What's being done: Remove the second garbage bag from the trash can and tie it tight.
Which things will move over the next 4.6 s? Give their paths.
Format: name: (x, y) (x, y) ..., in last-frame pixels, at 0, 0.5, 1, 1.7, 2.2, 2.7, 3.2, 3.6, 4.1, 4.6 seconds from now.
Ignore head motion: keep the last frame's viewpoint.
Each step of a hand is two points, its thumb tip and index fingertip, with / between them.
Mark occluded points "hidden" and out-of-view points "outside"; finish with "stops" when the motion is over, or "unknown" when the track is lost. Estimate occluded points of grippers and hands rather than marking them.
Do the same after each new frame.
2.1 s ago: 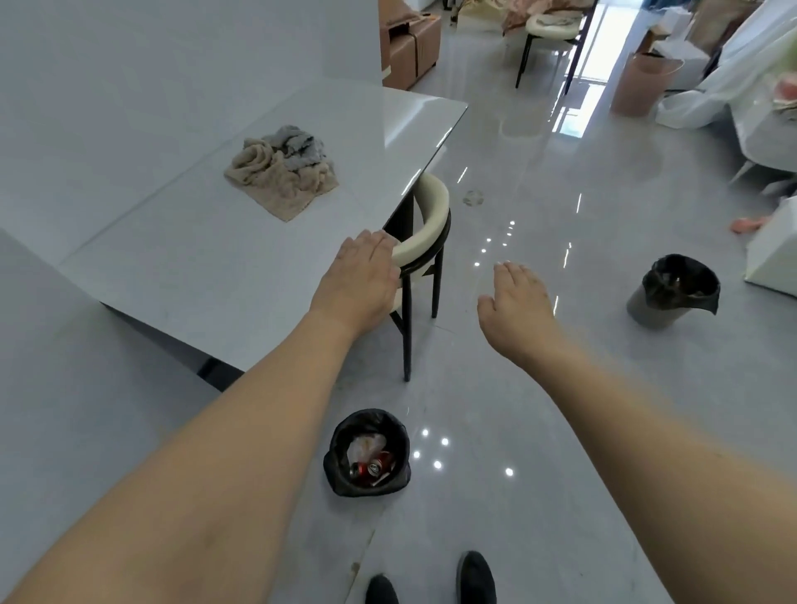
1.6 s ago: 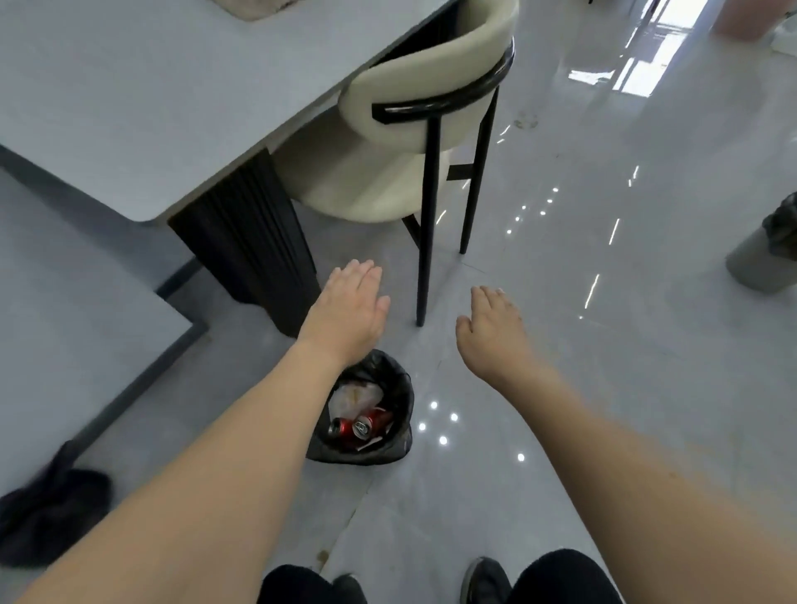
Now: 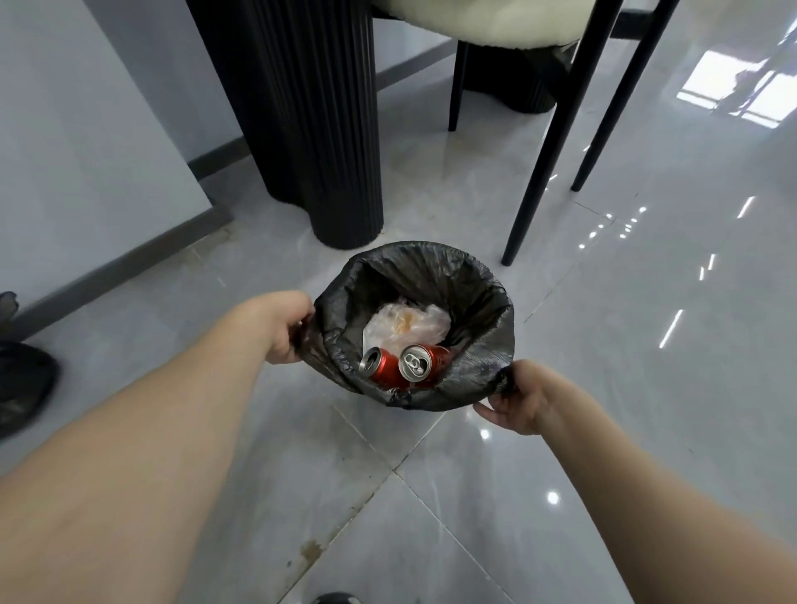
black garbage bag with red cans: (411, 326) (422, 304) (420, 301) (417, 312) (408, 326) (417, 329) (432, 225) (762, 56) (672, 379) (651, 403)
left hand: (310, 329)/(322, 329) (327, 308)/(338, 304) (315, 236)/(319, 228) (370, 270)/(339, 274) (302, 300)/(289, 299) (337, 320)/(335, 294) (312, 135)/(323, 141) (561, 29)/(575, 26) (559, 361)/(562, 373) (539, 433)/(561, 451)
right hand: (494, 385)/(489, 375) (511, 343)/(522, 345) (546, 234)/(531, 223) (587, 266)/(583, 269) (494, 293)/(487, 290) (486, 334)/(528, 333) (548, 135)/(590, 165) outside (768, 339)/(765, 356) (725, 347)/(773, 382)

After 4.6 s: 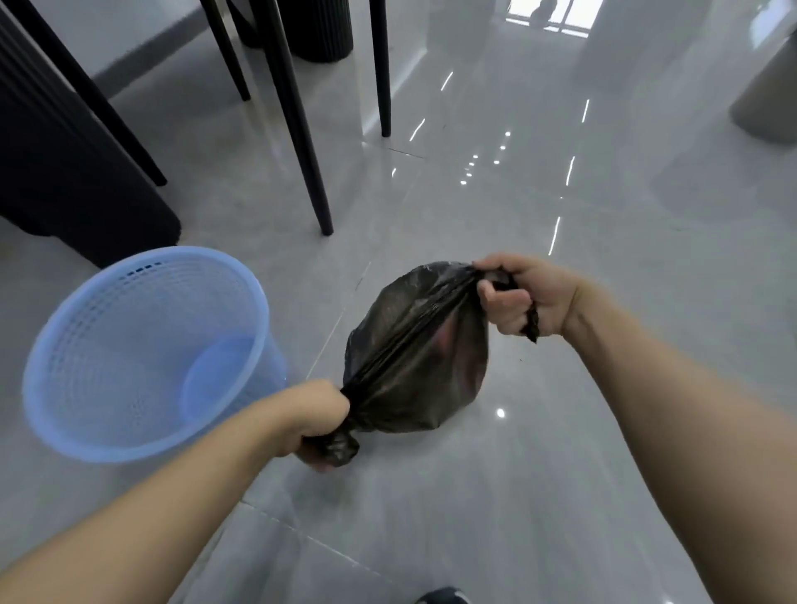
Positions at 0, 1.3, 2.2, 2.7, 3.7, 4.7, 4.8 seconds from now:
black garbage bag with red cans: (418, 351) (369, 354) (347, 387) (350, 389) (355, 372) (355, 390) (357, 390)
left hand: (327, 421)/(350, 432) (278, 331)/(276, 339) (258, 316)/(255, 338) (293, 303)/(303, 317) (303, 274)/(324, 284) (328, 351)/(321, 352) (327, 355)/(327, 345)
right hand: (470, 271)/(496, 297) (358, 337)/(331, 319) (321, 418)/(331, 413) (359, 407)/(356, 392) (385, 297)/(370, 300) (358, 317)/(361, 323) (363, 312)/(348, 320)

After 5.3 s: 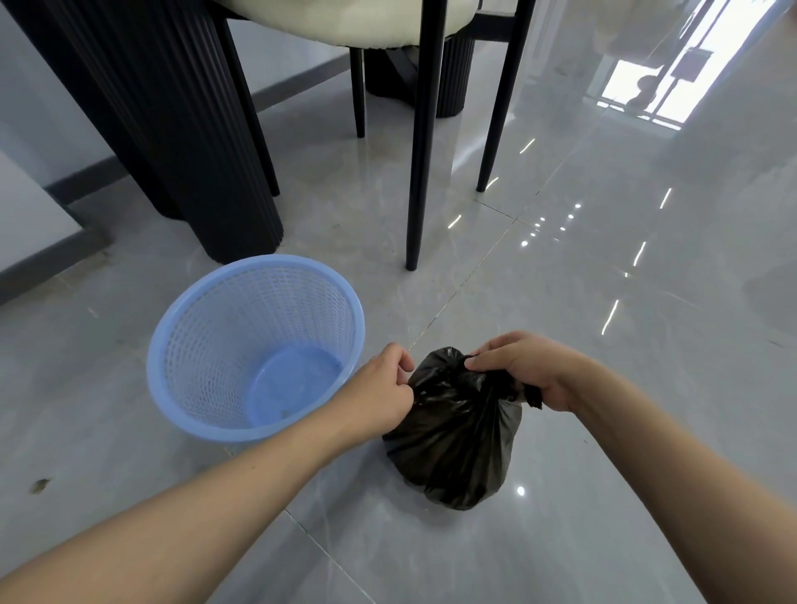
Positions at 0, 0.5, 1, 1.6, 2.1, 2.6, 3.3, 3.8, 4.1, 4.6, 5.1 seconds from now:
black garbage bag with red cans: (453, 430) (452, 416) (458, 420) (457, 426) (437, 422) (465, 429) (447, 436) (444, 407) (455, 413) (443, 406) (481, 441)
left hand: (401, 384)/(415, 367) (394, 378)/(413, 369) (466, 398)/(441, 412) (422, 334)/(408, 355) (388, 388)/(388, 379) (396, 398)/(376, 413) (409, 352)/(398, 357) (396, 333)/(390, 347) (404, 334)/(405, 344) (397, 337)/(396, 332) (408, 370)/(416, 368)
right hand: (466, 369)/(466, 373) (482, 347)/(484, 357) (471, 340)/(454, 358) (487, 338)/(526, 374) (475, 337)/(519, 371) (504, 370)/(540, 406) (443, 383)/(428, 404) (456, 392)/(465, 393) (479, 369)/(471, 366) (468, 361)/(473, 364) (467, 378)/(477, 380)

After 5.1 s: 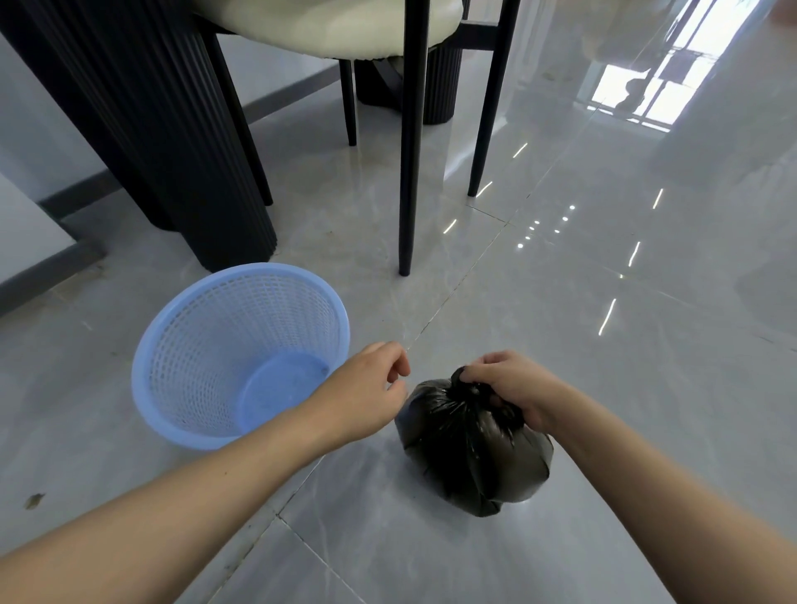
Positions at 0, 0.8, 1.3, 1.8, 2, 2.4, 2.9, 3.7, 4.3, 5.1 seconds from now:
black garbage bag with red cans: (473, 443) (466, 409) (466, 415) (463, 409) (465, 408) (467, 411) (473, 404) (471, 411) (473, 410) (458, 306)
left hand: (399, 374)/(407, 372) (389, 380)/(405, 382) (410, 390)/(412, 384) (397, 382)/(412, 374) (412, 391)/(417, 370) (432, 401)/(431, 381) (403, 397)/(391, 403) (405, 387)/(392, 402) (428, 392)/(435, 346) (399, 236)/(407, 251)
right hand: (458, 380)/(468, 383) (455, 367)/(465, 378) (472, 383)/(465, 384) (462, 377)/(458, 373) (472, 387)/(461, 387) (462, 384)/(455, 389) (486, 362)/(496, 364) (508, 343)/(513, 357) (484, 397)/(470, 374) (474, 229)/(455, 226)

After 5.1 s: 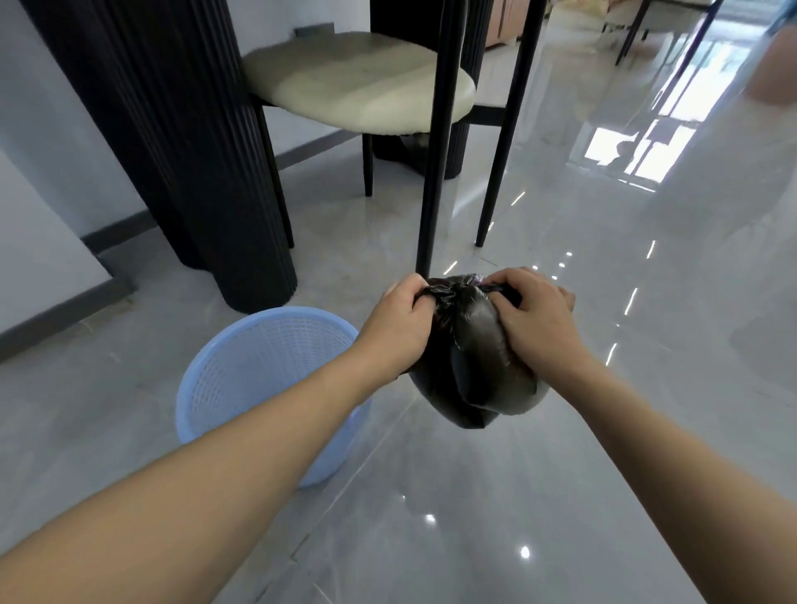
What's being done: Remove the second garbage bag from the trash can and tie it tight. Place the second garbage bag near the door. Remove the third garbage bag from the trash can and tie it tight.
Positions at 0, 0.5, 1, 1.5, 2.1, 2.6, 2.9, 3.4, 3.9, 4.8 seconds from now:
black garbage bag with red cans: (473, 352) (197, 264) outside outside outside outside outside outside hidden hidden
left hand: (427, 291)/(434, 304) (33, 176)/(51, 181) outside outside outside outside (66, 303)/(49, 282) (301, 257)/(290, 231) (633, 300)/(627, 267) unknown
right hand: (493, 288)/(476, 285) (123, 172)/(118, 172) outside outside outside (41, 329)/(51, 293) (162, 297)/(170, 263) (387, 289)/(398, 256) (726, 365)/(742, 340) unknown

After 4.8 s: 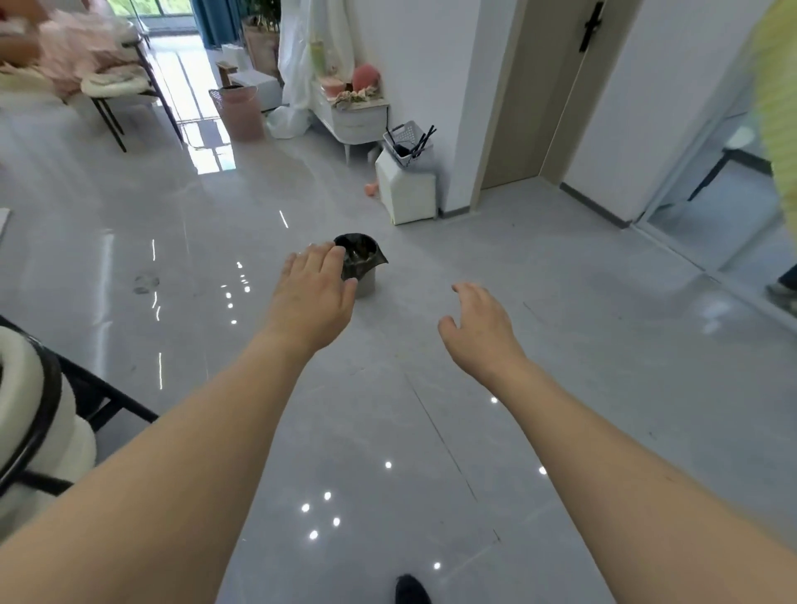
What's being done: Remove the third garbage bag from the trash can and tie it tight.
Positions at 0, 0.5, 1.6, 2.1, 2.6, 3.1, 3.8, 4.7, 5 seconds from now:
left hand: (348, 278)/(336, 247) (387, 235)/(371, 206) (349, 131)/(339, 118) (330, 108)/(322, 100) (321, 172)/(315, 172) (321, 252)/(320, 258) (329, 265)/(331, 273) (327, 257)/(327, 255) (330, 250)/(331, 249)
right hand: (450, 316)/(457, 284) (469, 254)/(470, 232) (413, 143)/(418, 132) (383, 115)/(385, 110) (371, 174)/(376, 173) (384, 250)/(385, 256) (383, 256)/(380, 256) (377, 242)/(373, 240) (376, 243)/(374, 242)

